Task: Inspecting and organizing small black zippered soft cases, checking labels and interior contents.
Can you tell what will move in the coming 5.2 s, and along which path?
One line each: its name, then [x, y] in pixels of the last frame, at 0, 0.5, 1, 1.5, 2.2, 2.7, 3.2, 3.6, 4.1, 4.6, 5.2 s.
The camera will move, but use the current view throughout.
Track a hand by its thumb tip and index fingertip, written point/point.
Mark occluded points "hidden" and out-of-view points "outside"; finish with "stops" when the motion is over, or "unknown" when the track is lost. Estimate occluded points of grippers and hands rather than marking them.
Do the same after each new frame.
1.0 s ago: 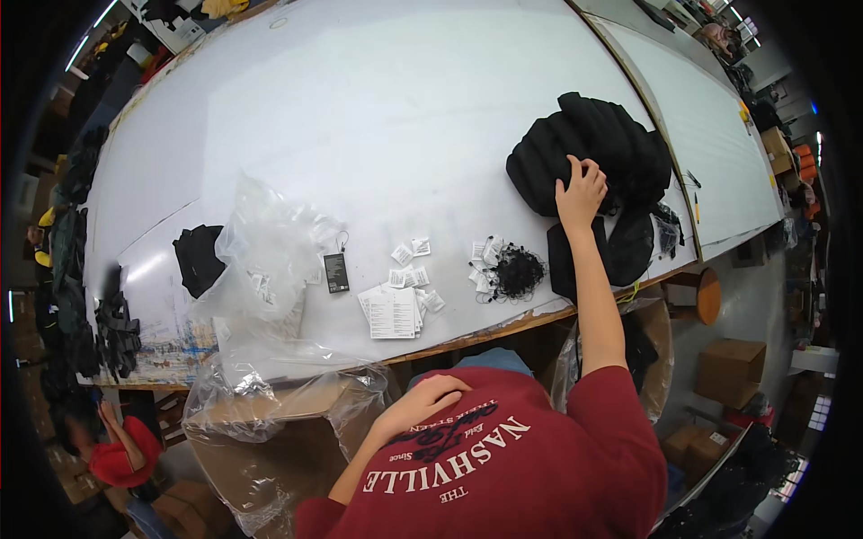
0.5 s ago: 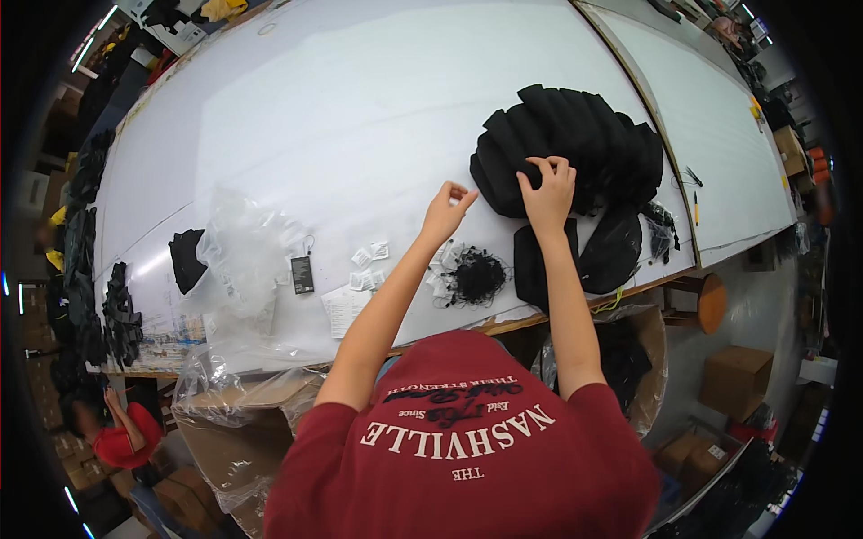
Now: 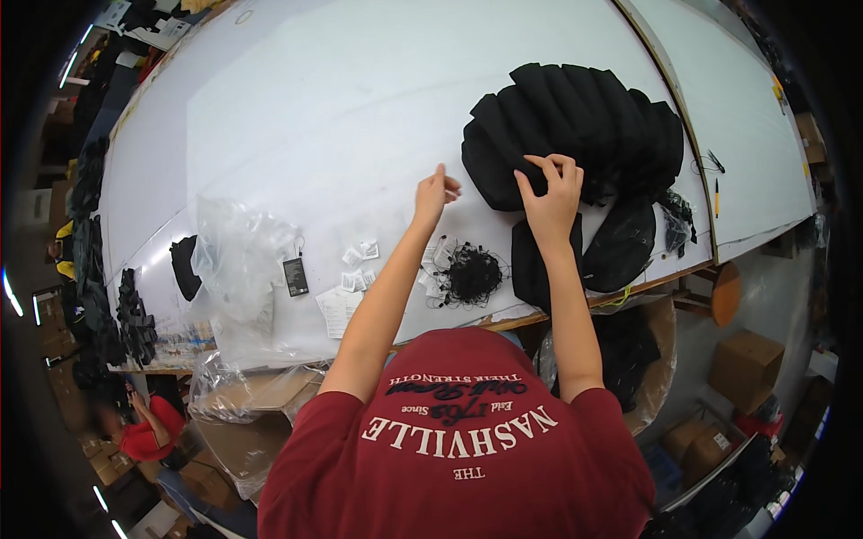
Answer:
black zippered soft case: [496, 151] [383, 173] [354, 204] [366, 197] [367, 196] [368, 199] [361, 200] [362, 198] [343, 196] [343, 199] [341, 192]
black zippered soft case: [523, 135] [451, 141] [377, 204] [383, 196] [387, 196] [387, 195] [378, 197] [380, 195] [358, 194] stops
black zippered soft case: [562, 113] [562, 113] [562, 113] [562, 113] [518, 121] [405, 167] [396, 190] [394, 190] [369, 190] stops
black zippered soft case: [588, 115] [588, 115] [588, 115] [588, 115] [545, 110] [427, 161] [431, 176] [426, 190] [388, 186] [393, 184] [386, 182]
black zippered soft case: [541, 119] [541, 119] [541, 119] [541, 119] [541, 119] [541, 119] [541, 119] [541, 119] [541, 119] [505, 141] [399, 170]
left hand: [450, 169]/[452, 183] [379, 175]/[369, 172] [360, 197]/[335, 184] [388, 190]/[353, 165] [391, 192]/[358, 167] [391, 193]/[361, 169] [400, 189]/[373, 167] [402, 188]/[359, 165] [374, 180]/[327, 168] [392, 184]/[357, 161] [392, 180]/[359, 159]
right hand: [520, 175]/[529, 161] [495, 173]/[499, 152] [407, 221]/[407, 213] [397, 212]/[391, 197] [539, 140]/[542, 122] [419, 183]/[427, 168] [429, 197]/[426, 177] [439, 200]/[437, 183] [393, 188]/[391, 173] [479, 186]/[476, 153] [411, 190]/[419, 172]

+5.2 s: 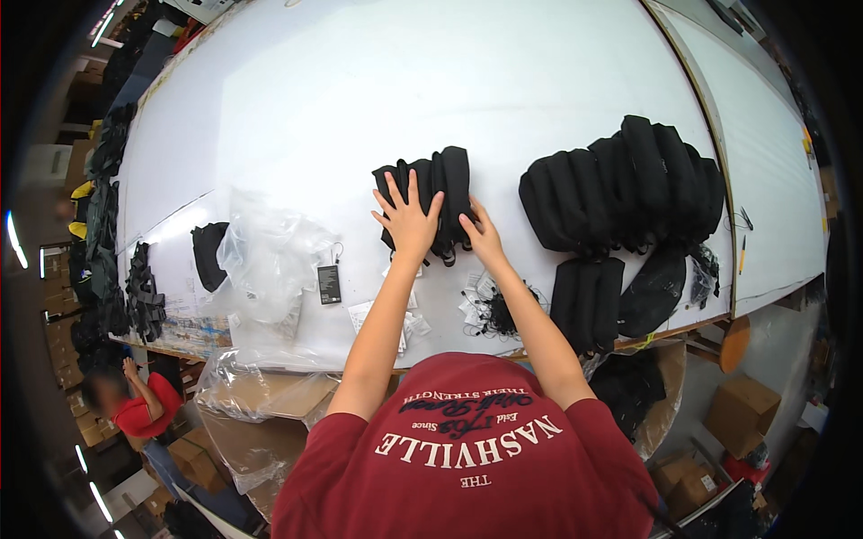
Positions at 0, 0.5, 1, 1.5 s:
black zippered soft case: [537, 209] [534, 202] [473, 187] [483, 193]
right hand: [463, 213]/[471, 193] [541, 223]/[541, 200] [504, 194]/[502, 180] [461, 221]/[496, 188]

